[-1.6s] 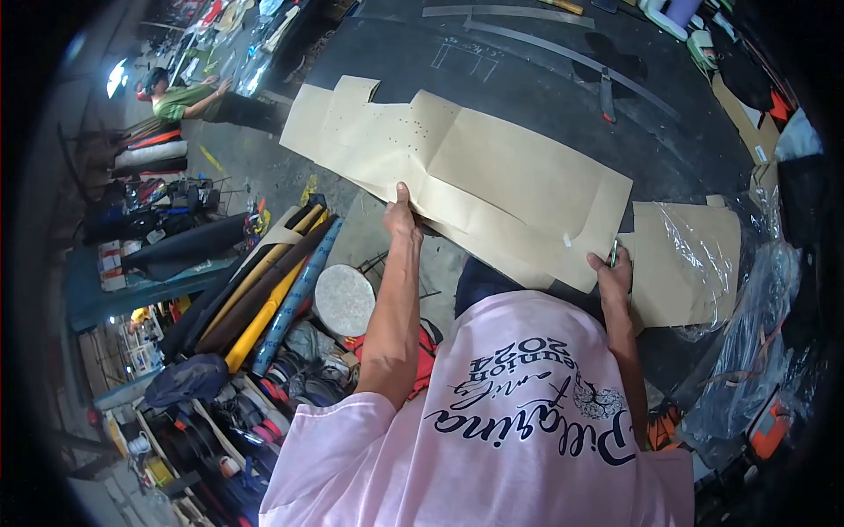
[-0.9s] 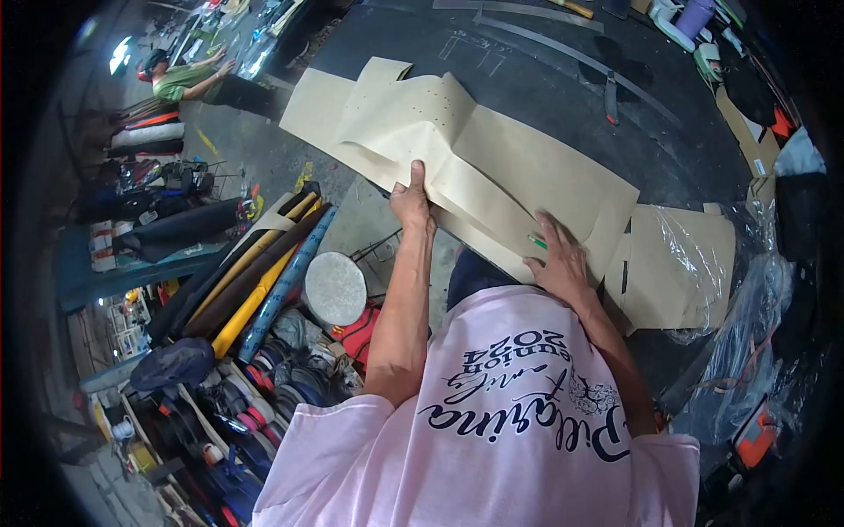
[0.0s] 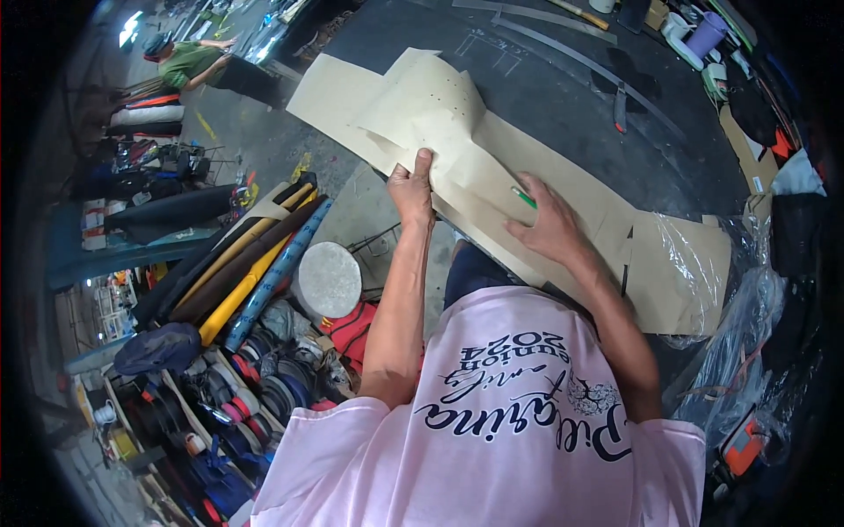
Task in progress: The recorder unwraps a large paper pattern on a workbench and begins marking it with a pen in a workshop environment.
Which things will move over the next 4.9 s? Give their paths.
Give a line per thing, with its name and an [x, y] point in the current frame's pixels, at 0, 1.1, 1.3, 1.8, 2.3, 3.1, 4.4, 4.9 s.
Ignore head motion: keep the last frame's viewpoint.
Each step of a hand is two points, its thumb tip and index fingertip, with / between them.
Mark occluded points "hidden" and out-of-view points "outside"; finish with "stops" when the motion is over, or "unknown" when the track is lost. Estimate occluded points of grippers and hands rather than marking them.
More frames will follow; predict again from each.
large paper pattern with square cutout: [448, 152] [466, 131] [385, 125] [299, 114] [495, 96] [500, 121] [418, 82] [424, 86]
green pen: [525, 198] [591, 82] [607, 112] [578, 240] [576, 223] [602, 196] hidden [571, 104]
left hand: [425, 150]/[427, 153] [333, 107]/[341, 106] [240, 59]/[254, 59] outside [630, 125]/[623, 117] [388, 128]/[373, 137] [273, 109]/[265, 106] [294, 155]/[273, 145]
right hand: [515, 220]/[527, 172] [571, 90]/[589, 84] [586, 115]/[601, 106] [562, 236]/[564, 234] [566, 220]/[570, 218] [591, 183]/[591, 190] [555, 102]/[560, 114] [549, 100]/[561, 108]

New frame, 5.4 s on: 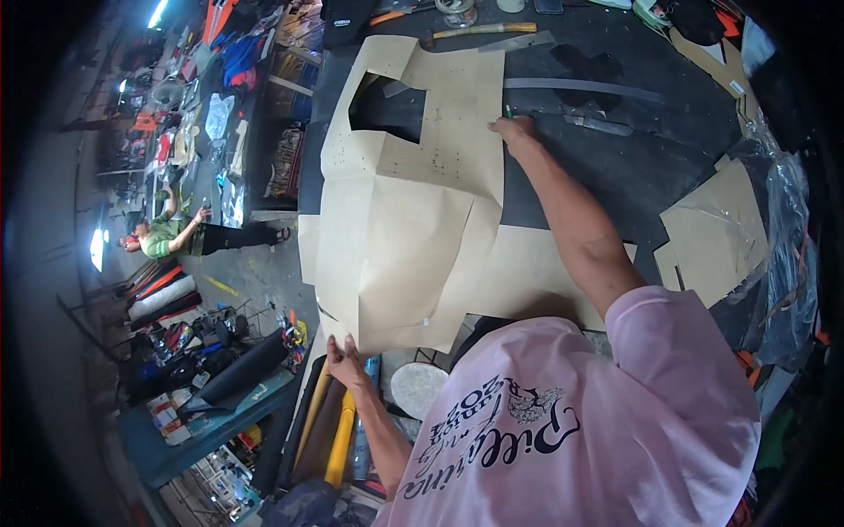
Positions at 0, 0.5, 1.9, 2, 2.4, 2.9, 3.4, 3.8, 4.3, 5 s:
large paper pattern with square cutout: [402, 191] [441, 199] [425, 189] stops
long paper pattern strip: [527, 270] [527, 270] [438, 290] [442, 292] [442, 291] [437, 291] [436, 293] [432, 304] [430, 341] [454, 355]
green pen: [509, 113] [618, 174] [547, 293] [564, 298] [604, 313] [608, 318] [613, 324] [616, 328] [646, 358] [701, 397]
left hand: [349, 338]/[330, 336] [358, 313]/[331, 304] [425, 246]/[411, 213] [427, 246]/[414, 213] [425, 251]/[414, 222] [351, 292]/[333, 288] [321, 287]/[309, 291] [306, 305]/[305, 306] [265, 344]/[255, 337] [224, 317]/[208, 307]
right hand: [488, 126]/[501, 127] [593, 170]/[602, 179] [530, 285]/[531, 287] [547, 287]/[552, 294] [582, 301]/[597, 298] [603, 313]/[607, 323] [608, 306]/[611, 318] [605, 318]/[605, 329] [633, 348]/[629, 346] [693, 383]/[695, 377]

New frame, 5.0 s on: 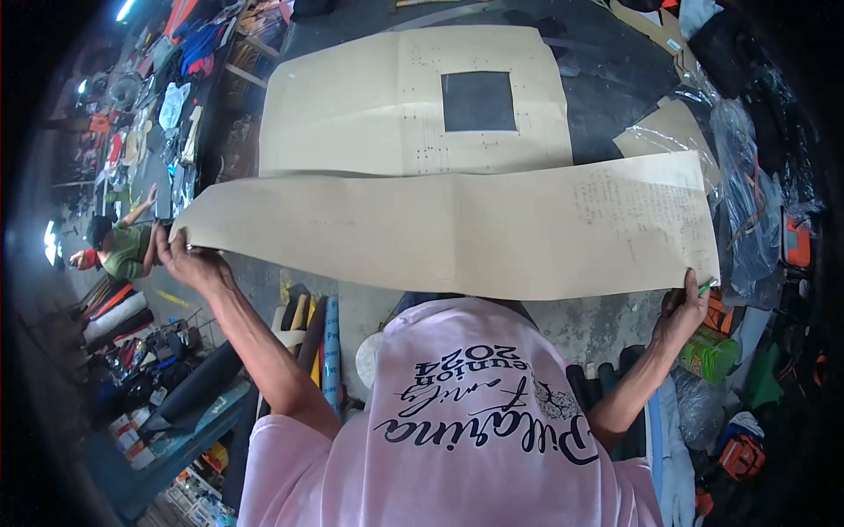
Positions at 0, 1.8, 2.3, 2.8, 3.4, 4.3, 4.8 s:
large paper pattern with square cutout: [411, 108] [411, 108] [413, 126] [404, 125] stops
long paper pattern strip: [452, 235] [536, 39] [529, 26] [529, 26] [529, 26] [529, 26] [528, 13]
green pen: [705, 286] hidden [586, 149] [574, 144] [568, 128] [560, 80] [569, 50]
left hand: [179, 233]/[162, 224] [418, 205]/[381, 175] [397, 206]/[358, 193] [338, 210]/[319, 220] [406, 199]/[385, 166] [399, 214]/[375, 177] [399, 216]/[374, 181]
right hand: [694, 273]/[693, 269] [663, 72]/[655, 76] [569, 144]/[578, 147] [555, 150]/[563, 154] [544, 135]/[551, 142] [563, 89]/[565, 72] [571, 52]/[571, 41]

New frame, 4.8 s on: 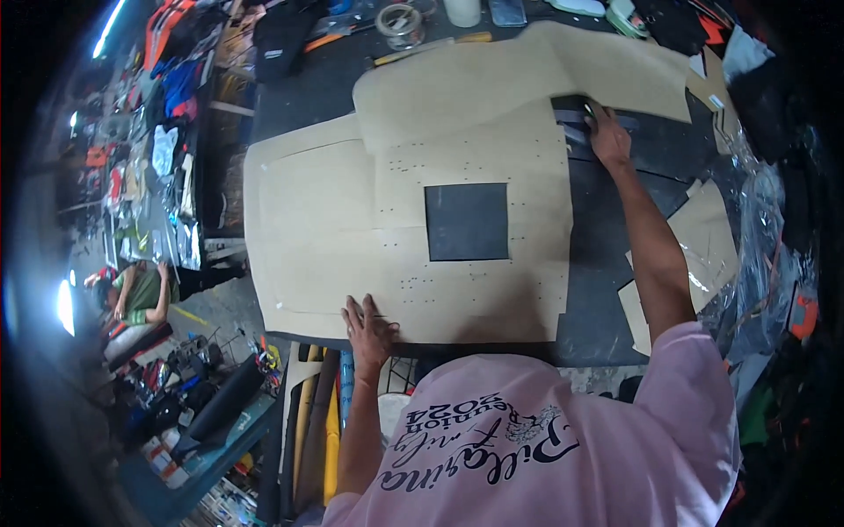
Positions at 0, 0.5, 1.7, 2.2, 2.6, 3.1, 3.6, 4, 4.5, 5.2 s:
large paper pattern with square cutout: [396, 235] [396, 235] [395, 241] [394, 267] [397, 265] [368, 266] [376, 251] [380, 254] [389, 253] [382, 253]
long paper pattern strip: [541, 66] [555, 109] stops
green pen: [589, 113] [599, 207] [568, 227] [553, 274] [567, 310] [527, 353] [528, 348] [569, 320] [592, 325] [586, 327]
left hand: [397, 326]/[368, 296] [397, 325]/[370, 294] [397, 331]/[371, 307] [394, 351]/[361, 334] [348, 341]/[330, 344] [311, 327]/[295, 320] [309, 313]/[305, 309] [296, 308]/[286, 302] [284, 303]/[278, 299] [276, 311]/[270, 302]
right hand: [592, 118]/[594, 101] [578, 209]/[595, 201] [549, 242]/[565, 231] [537, 288]/[561, 272] [547, 315]/[572, 304] [510, 350]/[538, 352] [510, 348]/[522, 347] [561, 332]/[571, 330] [576, 324]/[584, 321] [569, 322]/[576, 323]

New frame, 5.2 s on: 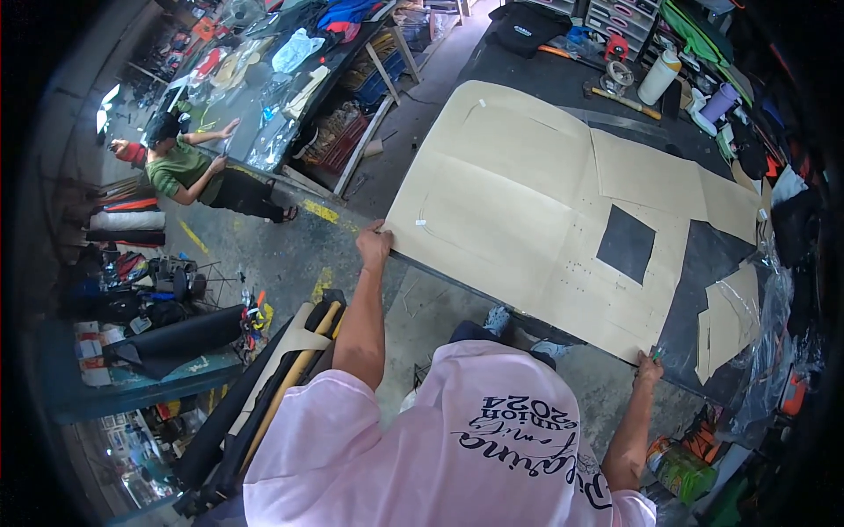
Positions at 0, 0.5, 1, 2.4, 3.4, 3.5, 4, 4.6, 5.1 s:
large paper pattern with square cutout: [554, 217] [553, 220] [553, 211] [524, 211] [492, 209] [493, 208] [504, 207] [509, 209] [510, 215]
green pen: [655, 353] [644, 355] [643, 346] [577, 370] [607, 273] [606, 276] [583, 325] [554, 349] [586, 340]
left hand: [383, 234]/[377, 223] [368, 235]/[365, 223] [368, 229]/[365, 216] [476, 298]/[460, 281] [395, 278]/[381, 260] [393, 274]/[379, 257] [394, 222]/[387, 204] [395, 204]/[392, 189] [402, 208]/[399, 193]
right hand: [643, 348]/[647, 350] [630, 351]/[635, 350] [634, 349]/[637, 347] [569, 366]/[567, 370] [591, 282]/[605, 274] [588, 285]/[600, 278] [563, 332]/[568, 329] [541, 358]/[545, 360] [570, 339]/[578, 345]

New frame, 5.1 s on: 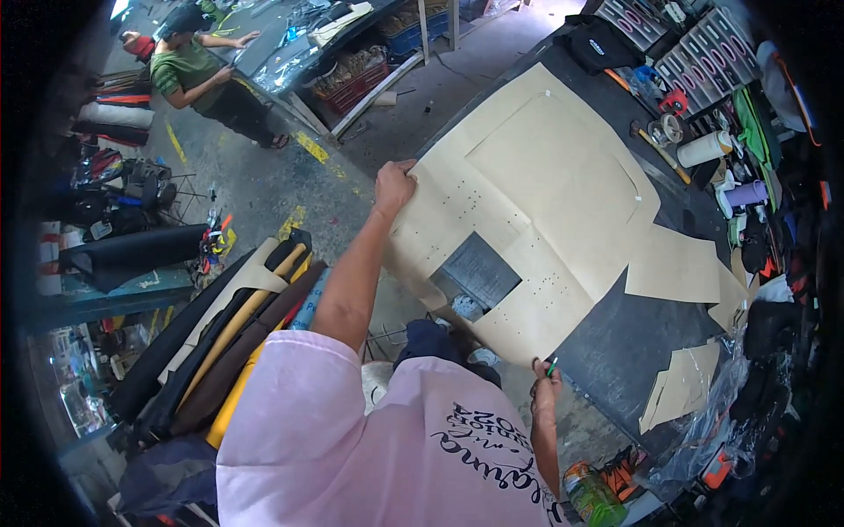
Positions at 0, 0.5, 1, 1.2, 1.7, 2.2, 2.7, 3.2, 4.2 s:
large paper pattern with square cutout: [521, 224] [520, 218] [536, 222] [523, 214] [540, 213] [543, 216] [544, 222] [571, 241] [574, 233]
small paper patterns in clear plastic: [682, 385] [682, 385] [682, 385] [682, 385] [682, 385] [682, 385] [682, 385] [675, 381] [712, 433]
green pen: [551, 366] [556, 355] [560, 353] [553, 346] [555, 342] [561, 385] [629, 418] [680, 422] [734, 451]
left hand: [412, 178]/[414, 160] [395, 181]/[401, 167] [401, 171]/[402, 155] [386, 170]/[389, 155] [401, 174]/[398, 152] [446, 231]/[437, 202] [471, 310]/[468, 281] [512, 341]/[496, 304] [555, 388]/[547, 366]
right hand: [536, 361]/[542, 368] [542, 351]/[545, 355] [549, 345]/[548, 354] [543, 340]/[543, 348] [546, 341]/[548, 348] [552, 382]/[558, 386] [622, 419]/[629, 420] [675, 422]/[682, 426] [732, 450]/[733, 450]

